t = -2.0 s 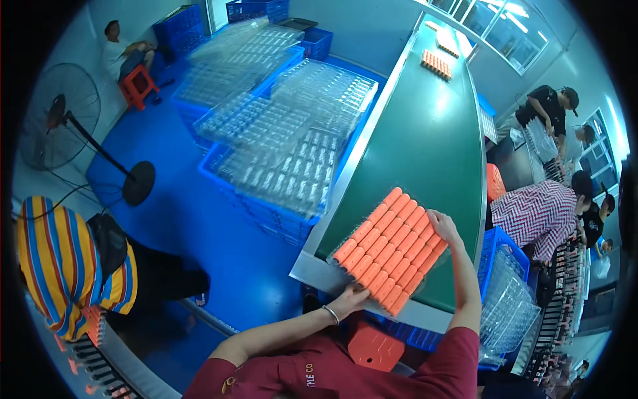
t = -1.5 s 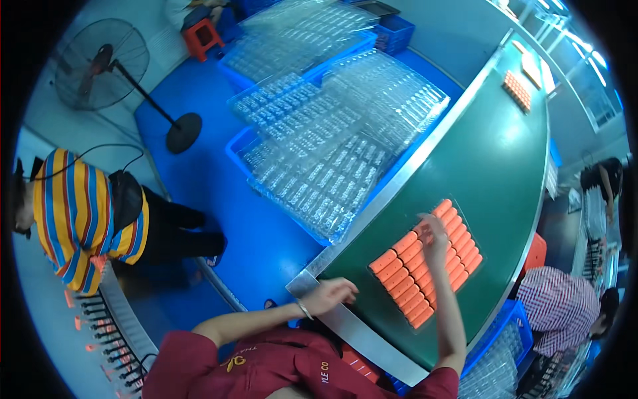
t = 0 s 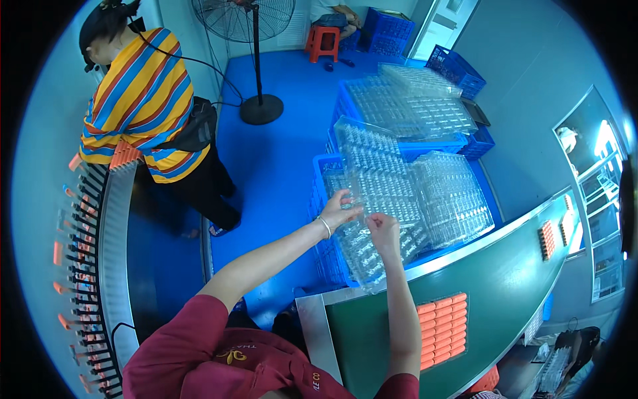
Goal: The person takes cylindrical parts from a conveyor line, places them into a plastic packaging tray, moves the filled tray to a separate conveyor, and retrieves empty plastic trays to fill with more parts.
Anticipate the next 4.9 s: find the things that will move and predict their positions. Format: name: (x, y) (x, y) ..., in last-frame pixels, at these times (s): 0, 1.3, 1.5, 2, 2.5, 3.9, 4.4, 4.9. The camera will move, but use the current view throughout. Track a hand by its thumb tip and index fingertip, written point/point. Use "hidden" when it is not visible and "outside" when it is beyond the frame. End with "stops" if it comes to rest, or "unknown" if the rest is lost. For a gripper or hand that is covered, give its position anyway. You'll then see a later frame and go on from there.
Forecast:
clear plastic packaging tray: (377, 195) (260, 179) (236, 203) (163, 228) (146, 243) (234, 246) stops
orange cylindrical part: hidden hidden hidden hidden hidden (128, 148) (157, 152) (167, 143)
left hand: (362, 209)/(348, 190) (218, 221)/(221, 202) (194, 244)/(198, 222) (133, 256)/(142, 237) (143, 272)/(131, 265) (155, 219)/(146, 219) (162, 195)/(153, 195) (162, 163)/(155, 156)
right hand: (366, 218)/(367, 220) (385, 251)/(384, 249) (365, 245)/(370, 236) (205, 191)/(201, 172) (168, 199)/(168, 201) (131, 150)/(124, 146) (161, 149)/(154, 150) (169, 139)/(164, 140)

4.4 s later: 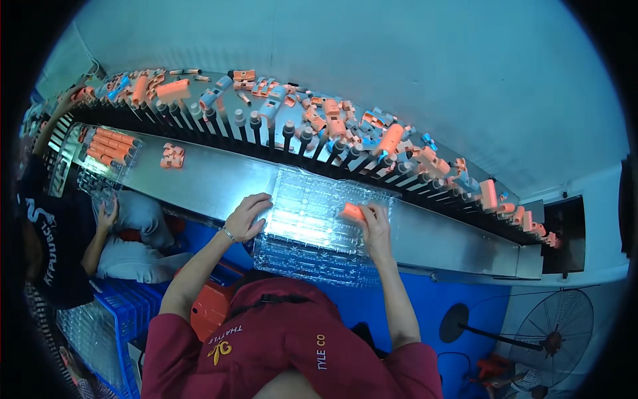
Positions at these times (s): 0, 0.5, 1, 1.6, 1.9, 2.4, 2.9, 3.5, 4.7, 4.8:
orange cylindrical part: (354, 212) (377, 228) stops
orange cylindrical part: hidden (481, 189) (471, 179) (458, 186) (419, 219) (522, 252) stops
orange cylindrical part: hidden hidden (510, 201) (510, 201) (510, 201) (503, 193) (496, 233) (337, 204) stops
orange cylindrical part: hidden hidden hidden hidden (528, 212) (528, 212) (528, 212) (528, 212) (496, 237) hidden
left hand: (262, 224)/(268, 204) (316, 230)/(330, 217) (472, 181)/(482, 175) (474, 197)/(484, 189) (429, 225)/(438, 215) (480, 192)/(487, 179) (474, 230)/(484, 222) (508, 211)/(521, 207) (503, 251)/(511, 244) (528, 237)/(532, 229)
right hand: (359, 222)/(359, 207) (386, 232)/(385, 223) (415, 231)/(414, 226) (442, 235)/(440, 231) (452, 238)/(451, 235) (470, 243)/(469, 240) (484, 247)/(483, 244) (496, 251)/(496, 248) (506, 254)/(505, 252) (507, 255)/(506, 252)

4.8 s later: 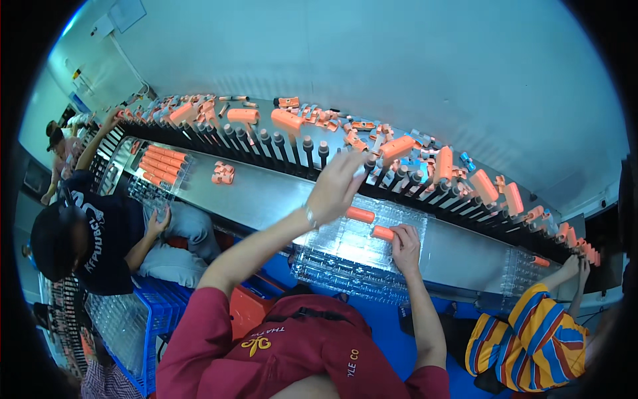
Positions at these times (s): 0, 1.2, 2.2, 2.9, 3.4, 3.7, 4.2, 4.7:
orange cylindrical part: (397, 148) (374, 231) (405, 238) stops
orange cylindrical part: (483, 187) (483, 187) (460, 232) (410, 217) stops
orange cylindrical part: hidden hidden (523, 200) (488, 186) (469, 231) (452, 262) (463, 264) (463, 264)
left hand: (362, 180)/(369, 161) (361, 228)/(380, 211) (443, 233)/(451, 223) (520, 197)/(533, 203) (512, 248)/(526, 239) (496, 283)/(506, 262) (572, 245)/(578, 236) (578, 239)/(583, 233)

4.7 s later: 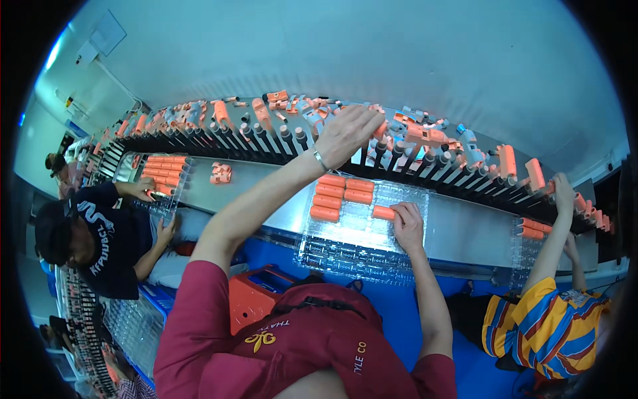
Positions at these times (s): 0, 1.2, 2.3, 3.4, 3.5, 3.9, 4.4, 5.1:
orange cylindrical part: (378, 125) (549, 255) stops
orange cylindrical part: (506, 162) (506, 162) (490, 262) (544, 263) stops
orange cylindrical part: hidden hidden (567, 187) (564, 209) (550, 254) (545, 275) stops
orange cylindrical part: hidden hidden hidden (598, 210) (598, 210) (598, 210) (577, 190) (568, 188)
left hand: (371, 132)/(380, 118) (453, 228)/(468, 204) (484, 270)/(495, 255) (564, 217)/(574, 208) (549, 254)/(561, 242) (546, 276)/(556, 261) (586, 200)/(583, 189) (590, 214)/(596, 206)

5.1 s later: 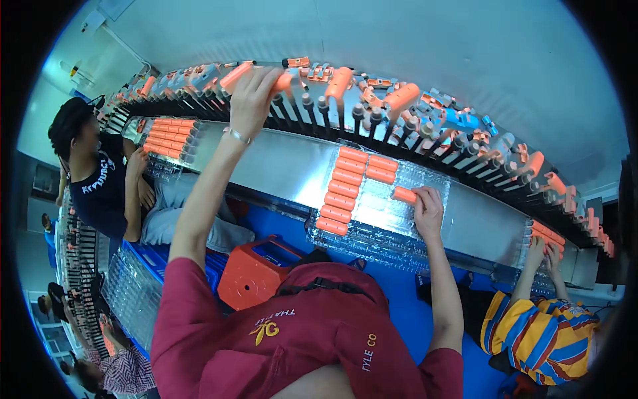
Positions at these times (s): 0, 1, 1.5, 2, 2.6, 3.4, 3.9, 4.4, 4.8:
clear plastic packaging tray: (380, 208) (437, 226) (505, 239) stops
orange cylindrical part: (278, 82) (487, 271) stops
orange cylindrical part: hidden (545, 174) (527, 160) (505, 221) stops
orange cylindrical part: hidden hidden hidden hidden hidden (543, 171) (533, 183) (510, 234) (510, 234)
left hand: (279, 97)/(285, 79) (397, 206)/(407, 186) (430, 210)/(438, 200) (461, 219)/(466, 203) (481, 227)/(486, 212) (492, 227)/(495, 214) stops
right hand: (419, 197)/(416, 193) (499, 217)/(500, 208) (529, 173)/(534, 165) (511, 230)/(518, 219) (529, 234)/(534, 224) (555, 189)/(561, 177) (549, 204)/(559, 194) (543, 243)/(545, 236) (569, 192)/(570, 185)

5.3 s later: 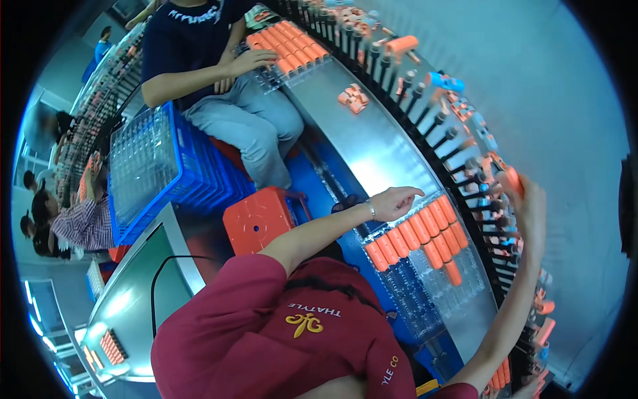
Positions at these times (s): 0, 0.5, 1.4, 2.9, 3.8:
orange cylindrical part: (512, 182) (465, 216) (429, 267) stops
right hand: (508, 192)/(512, 181) (457, 226)/(475, 210) (470, 282)/(478, 274) (414, 284)/(430, 273) (566, 298)/(567, 302)

